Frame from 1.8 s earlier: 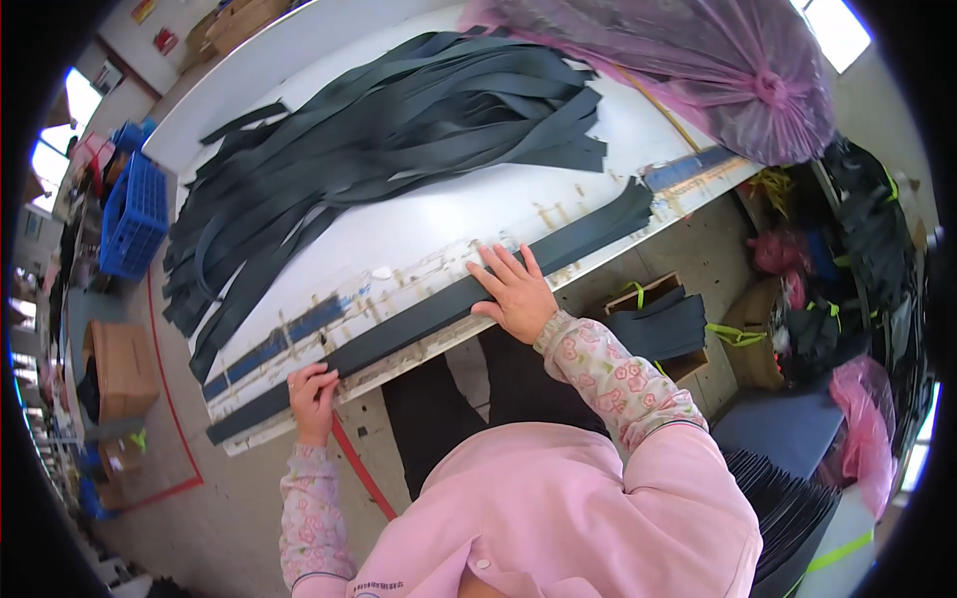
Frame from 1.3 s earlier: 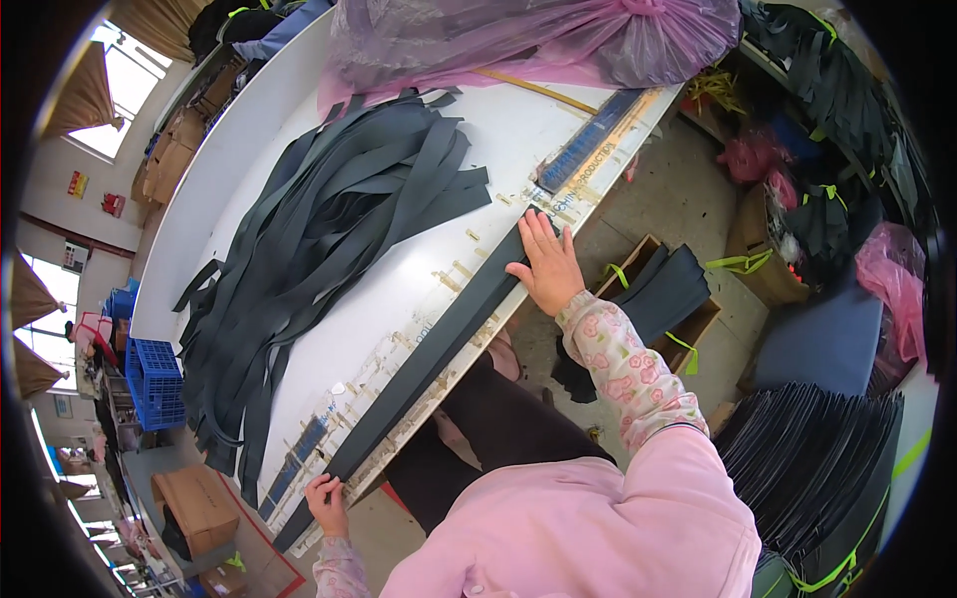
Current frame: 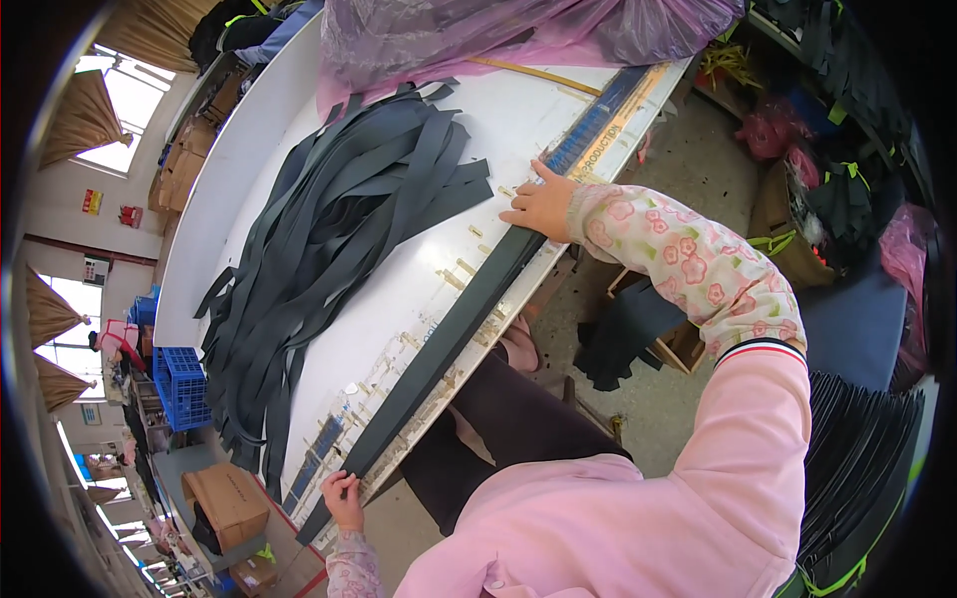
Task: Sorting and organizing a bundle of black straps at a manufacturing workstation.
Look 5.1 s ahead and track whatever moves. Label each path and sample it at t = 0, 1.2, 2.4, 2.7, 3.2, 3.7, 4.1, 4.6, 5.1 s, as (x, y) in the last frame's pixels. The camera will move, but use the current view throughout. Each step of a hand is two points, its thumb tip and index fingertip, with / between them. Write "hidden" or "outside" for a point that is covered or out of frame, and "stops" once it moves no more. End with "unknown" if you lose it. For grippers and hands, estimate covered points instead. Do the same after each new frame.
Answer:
white marking chalk: (351, 389) (351, 389) (360, 390) (360, 459) (364, 465) (374, 436) (415, 380) (406, 398) (413, 404)
stack of black straps: (441, 347) (440, 342) (370, 452) (365, 461) (361, 466) (365, 458) (381, 436) (385, 433) (388, 430)
right hand: (545, 233)/(517, 220) (483, 259)/(492, 226) (362, 390)/(363, 380) (367, 460)/(361, 451) (368, 464)/(365, 457) (377, 432)/(377, 427) (423, 380)/(422, 374) (412, 399)/(406, 389) (418, 405)/(417, 398)

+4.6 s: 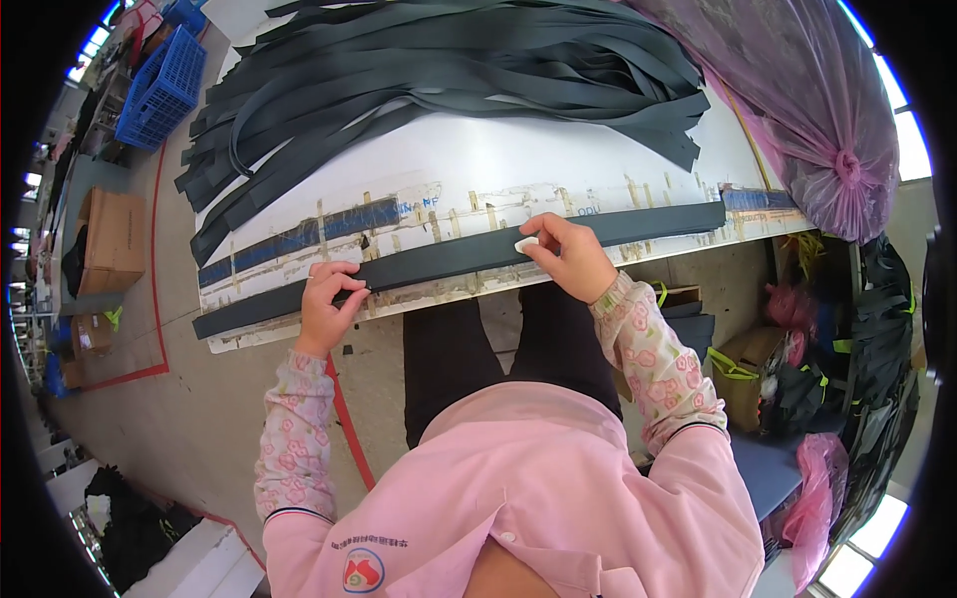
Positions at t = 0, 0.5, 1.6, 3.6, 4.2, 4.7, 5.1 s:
white marking chalk: (526, 244) (525, 255) (429, 315) (533, 247) (520, 254) (512, 261) (466, 268)
stack of black straps: (438, 260) (442, 260) (484, 254) (421, 267) (443, 260) (450, 256) (408, 266)
black webbing strap: (438, 258) (442, 258) (453, 234) (313, 189) (322, 174) (332, 168) (321, 172)
black webbing strap: hidden hidden hidden (421, 266) (443, 258) (450, 255) (421, 225)
right hand: (530, 249)/(529, 236) (527, 259)/(529, 253) (436, 315)/(411, 276) (536, 247)/(536, 242) (525, 255)/(525, 252) (515, 264)/(510, 259) (440, 275)/(417, 223)

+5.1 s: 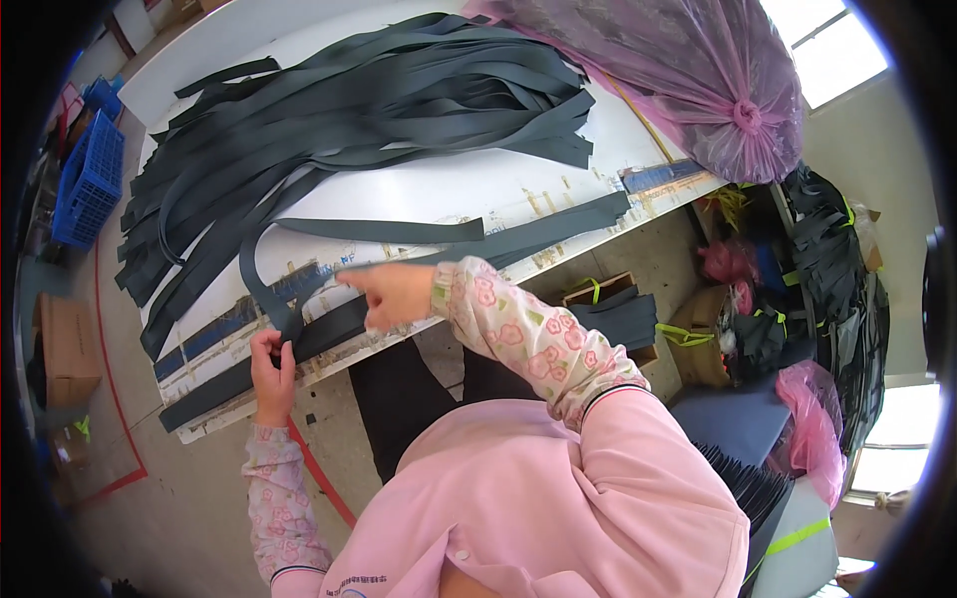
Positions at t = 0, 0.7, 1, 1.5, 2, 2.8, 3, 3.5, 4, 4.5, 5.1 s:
white marking chalk: (391, 313) (325, 342) (358, 322) (447, 286) (445, 290) (325, 343) (325, 341) (436, 277) (442, 287) stops
stack of black straps: (344, 321) (311, 338) (329, 332) (371, 309) (368, 310) (313, 339) (311, 341) (350, 321) (375, 307) stops
black webbing strap: (248, 248) (247, 267) (252, 264) (250, 257) (249, 252) (249, 266) (248, 268) (247, 262) (249, 249) stops
black webbing strap: (347, 281) (260, 251) (264, 249) (263, 244) (262, 237) (261, 251) (259, 253) (259, 250) (263, 238) stops
black webbing strap: hidden hidden (330, 329) (371, 308) (368, 309) (284, 251) (282, 254) (283, 251) (287, 242) stops
black webbing strap: hidden hidden hidden hidden hidden hidden hidden (349, 320) (375, 306) stops
left hand: (289, 347)/(285, 339) (312, 343)/(304, 332) (315, 341)/(307, 330) (322, 353)/(303, 335) (319, 353)/(300, 335) (311, 342)/(305, 331) (315, 344)/(306, 330) (312, 346)/(305, 335) stops
right hand: (373, 323)/(342, 280) (327, 342)/(327, 335) (362, 317)/(363, 313) (452, 283)/(453, 278) (449, 282)/(450, 278) (329, 341)/(327, 335) (327, 339)/(327, 334) (436, 277)/(435, 274) (447, 284)/(448, 281) stops

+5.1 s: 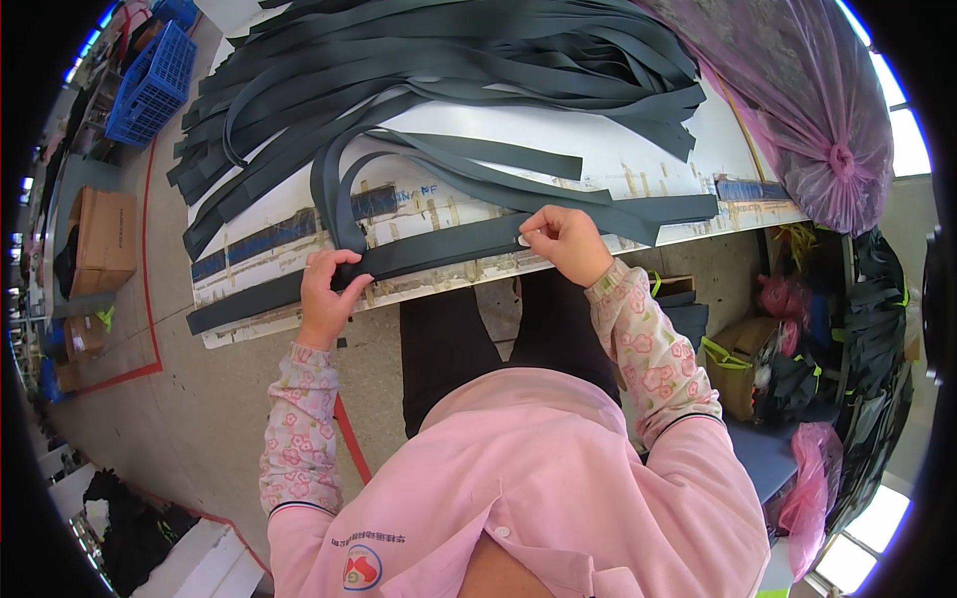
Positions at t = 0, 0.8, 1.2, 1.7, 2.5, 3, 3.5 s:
white marking chalk: (523, 241) (391, 254) (383, 272) (436, 251) (519, 242) (524, 240) (414, 315)
stack of black straps: (441, 248) (382, 262) (370, 266) (395, 259) (436, 250) (436, 246) (462, 246)
black webbing strap: (318, 161) (324, 164) (313, 182) (318, 179) (317, 169) (317, 167) (328, 157)
black webbing strap: (336, 149) (340, 154) (324, 168) (331, 166) (333, 157) (334, 153) (351, 147)
black webbing strap: (363, 158) (359, 144) (339, 160) (346, 157) (350, 148) (351, 145) (372, 144)
black webbing strap: (441, 247) (394, 167) (377, 179) (380, 177) (385, 171) stops
right hand: (528, 237)/(527, 234) (392, 255)/(392, 247) (385, 271)/(386, 265) (440, 248)/(440, 244) (525, 241)/(526, 238) (530, 239)/(527, 235) (420, 308)/(407, 282)

